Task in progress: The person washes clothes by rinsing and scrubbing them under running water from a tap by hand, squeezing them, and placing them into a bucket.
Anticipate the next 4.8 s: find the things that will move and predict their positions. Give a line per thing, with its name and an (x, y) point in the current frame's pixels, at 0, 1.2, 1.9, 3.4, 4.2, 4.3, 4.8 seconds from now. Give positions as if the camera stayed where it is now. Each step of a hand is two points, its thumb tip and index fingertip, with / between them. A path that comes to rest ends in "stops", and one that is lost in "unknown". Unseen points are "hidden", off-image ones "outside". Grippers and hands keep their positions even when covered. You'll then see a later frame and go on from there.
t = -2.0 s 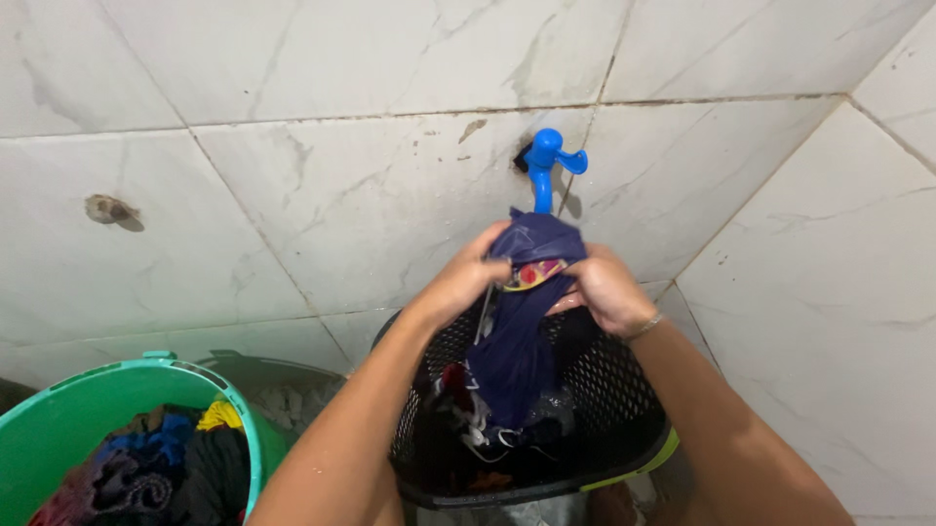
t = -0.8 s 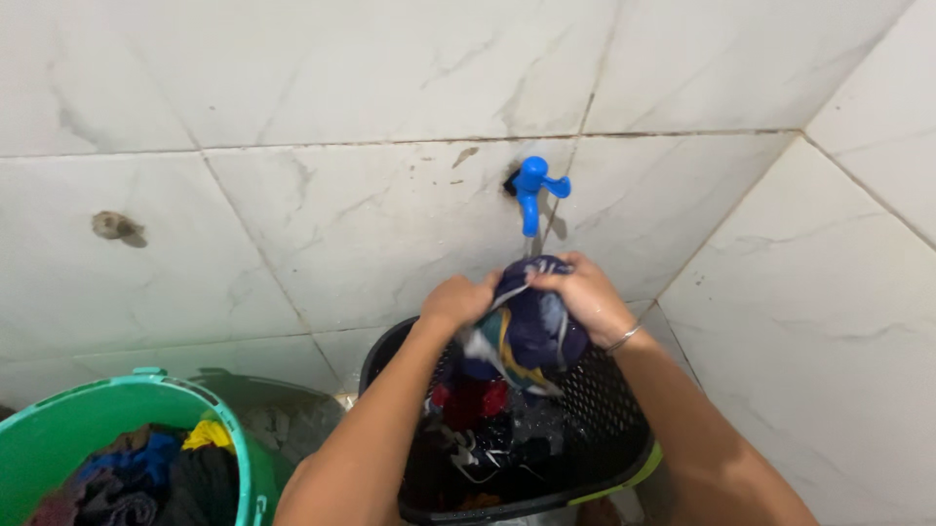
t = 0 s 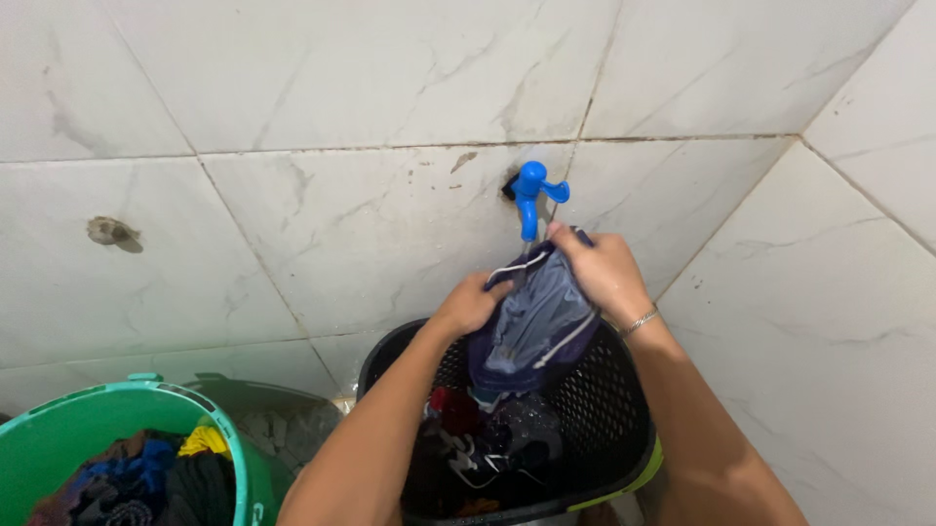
navy blue shorts: (535, 321) (526, 327) (536, 322) (544, 317) (515, 344) (518, 345) (516, 323)
left hand: (511, 285)/(509, 286) (513, 274)/(506, 272) (526, 287)/(520, 280) (503, 295)/(481, 266) (448, 270)/(435, 267) (461, 274)/(447, 267) (515, 285)/(516, 272)
right hand: (561, 220)/(566, 264) (515, 268)/(533, 245) (570, 248)/(552, 245) (619, 254)/(630, 255) (604, 300)/(607, 290) (608, 289)/(609, 278) (536, 265)/(532, 244)

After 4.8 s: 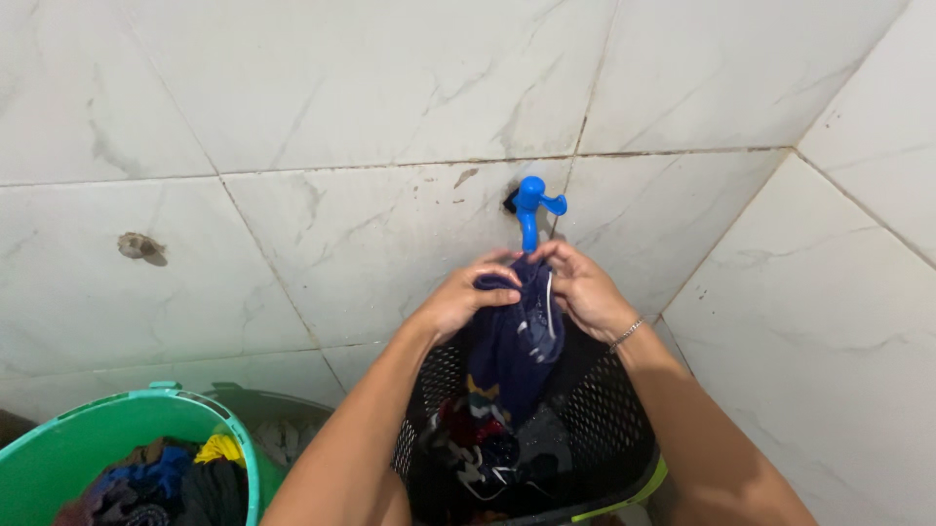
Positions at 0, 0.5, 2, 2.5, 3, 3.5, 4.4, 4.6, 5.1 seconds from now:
navy blue shorts: (518, 336) (504, 331) (508, 335) (518, 307) (522, 290) (523, 303) (529, 322) (505, 335) (521, 314)
left hand: (516, 299)/(517, 286) (516, 286)/(496, 258) (526, 305)/(524, 284) (511, 295)/(509, 275) (484, 279)/(506, 278) (496, 282)/(492, 253) (502, 279)/(507, 263) (507, 277)/(511, 263) (498, 310)/(496, 287)
right hand: (537, 279)/(533, 259) (526, 298)/(521, 251) (541, 380)/(545, 312) (531, 309)/(527, 310) (550, 279)/(532, 273) (551, 269)/(508, 293) (542, 286)/(539, 285) (510, 322)/(500, 269) (538, 297)/(527, 290)

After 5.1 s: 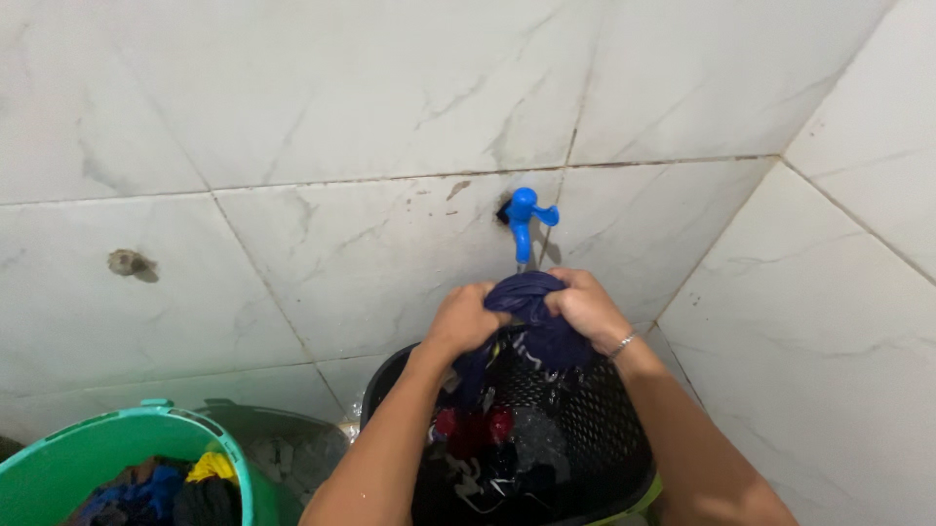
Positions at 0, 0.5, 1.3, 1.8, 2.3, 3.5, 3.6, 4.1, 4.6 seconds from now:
navy blue shorts: (529, 321) (516, 334) (526, 289) (510, 298) (530, 311) (532, 299) (536, 305) (522, 327) (548, 299)
left hand: (507, 318)/(504, 294) (520, 304)/(520, 270) (480, 296)/(499, 300) (475, 284)/(478, 273) (499, 306)/(497, 278) (499, 287)/(496, 273) (493, 279)/(500, 277) (513, 291)/(532, 298) (551, 345)/(528, 264)
right hand: (547, 305)/(535, 297) (502, 346)/(521, 274) (551, 272)/(545, 264) (544, 311)/(542, 277) (561, 276)/(534, 277) (559, 259)/(525, 264) (568, 256)/(528, 267) (529, 281)/(529, 291) (599, 253)/(580, 265)

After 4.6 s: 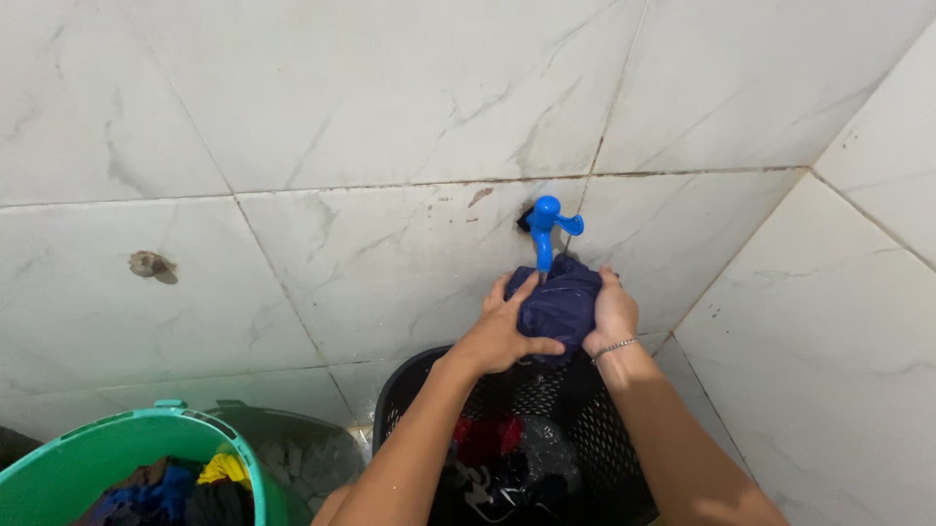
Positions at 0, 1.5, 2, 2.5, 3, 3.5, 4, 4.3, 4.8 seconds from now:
navy blue shorts: (557, 307) (529, 331) (520, 313) (526, 314) (523, 318) (551, 317) (527, 319) (522, 328) (530, 318)
left hand: (561, 354)/(539, 271) (530, 297)/(526, 277) (482, 296)/(498, 287) (483, 309)/(491, 290) (493, 309)/(494, 283) (566, 313)/(527, 273) (500, 290)/(518, 299) (502, 297)/(531, 306) (487, 283)/(510, 290)
right hand: (610, 262)/(589, 273) (533, 398)/(532, 326) (547, 304)/(548, 297) (556, 294)/(538, 291) (564, 291)/(528, 300) (581, 282)/(550, 289) (558, 279)/(549, 284) (531, 292)/(536, 292) (557, 266)/(546, 276)

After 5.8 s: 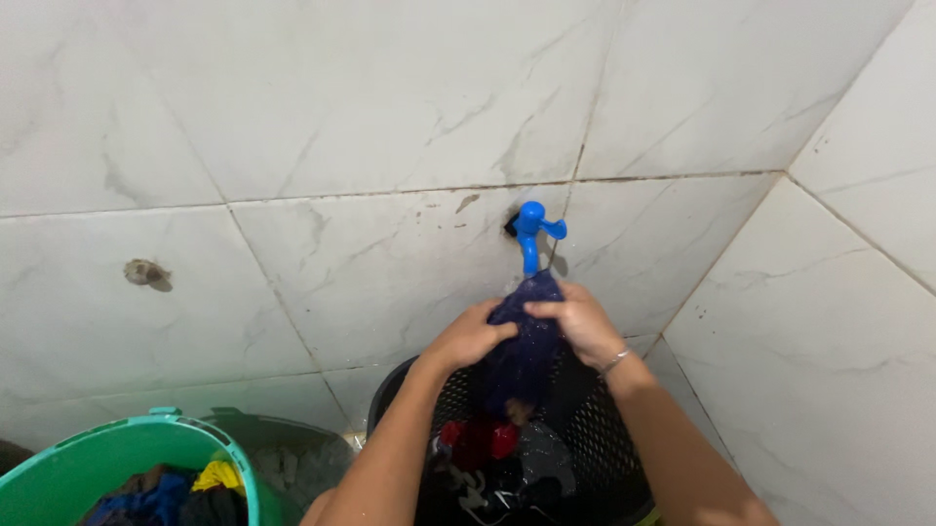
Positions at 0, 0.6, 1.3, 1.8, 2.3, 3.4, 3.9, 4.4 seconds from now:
navy blue shorts: (522, 343) (540, 344) (560, 337) (588, 332) (553, 337) (582, 309) (532, 352) (528, 327)
left hand: (517, 330)/(518, 306) (528, 349)/(512, 292) (529, 313)/(529, 298) (538, 340)/(515, 322) (534, 310)/(531, 303) (527, 340)/(528, 326) (548, 325)/(537, 295) (517, 294)/(513, 276)
right hand: (530, 308)/(521, 299) (570, 301)/(557, 289) (641, 265)/(640, 272) (718, 237)/(701, 232) (620, 266)/(613, 264) (660, 263)/(656, 258) (572, 382)/(572, 340) (545, 328)/(541, 314)

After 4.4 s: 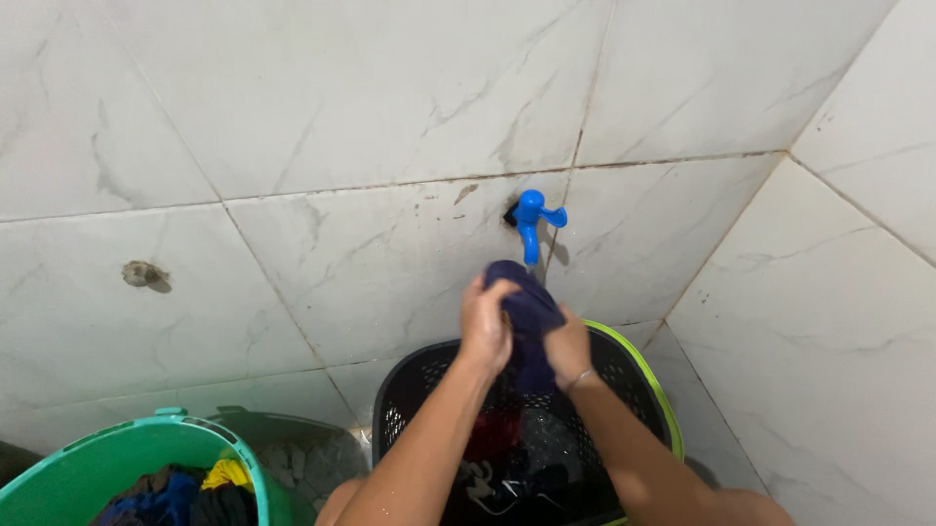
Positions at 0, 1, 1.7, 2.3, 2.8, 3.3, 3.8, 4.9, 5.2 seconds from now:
navy blue shorts: (526, 319) (532, 306) (532, 315) (535, 315) (534, 331) (534, 330) (511, 322) (512, 287) (516, 293)
left hand: (513, 285)/(509, 268) (500, 288)/(489, 266) (516, 278)/(540, 287) (534, 280)/(520, 260) (520, 312)/(513, 265) (514, 305)/(506, 285) (511, 291)/(508, 269) (474, 275)/(494, 268) (480, 282)/(480, 265)
right hand: (544, 318)/(540, 304) (573, 278)/(526, 275) (535, 272)/(546, 280) (542, 290)/(539, 253) (532, 307)/(534, 282) (542, 319)/(539, 290) (497, 391)/(516, 301) (541, 295)/(531, 268) (557, 304)/(527, 293)

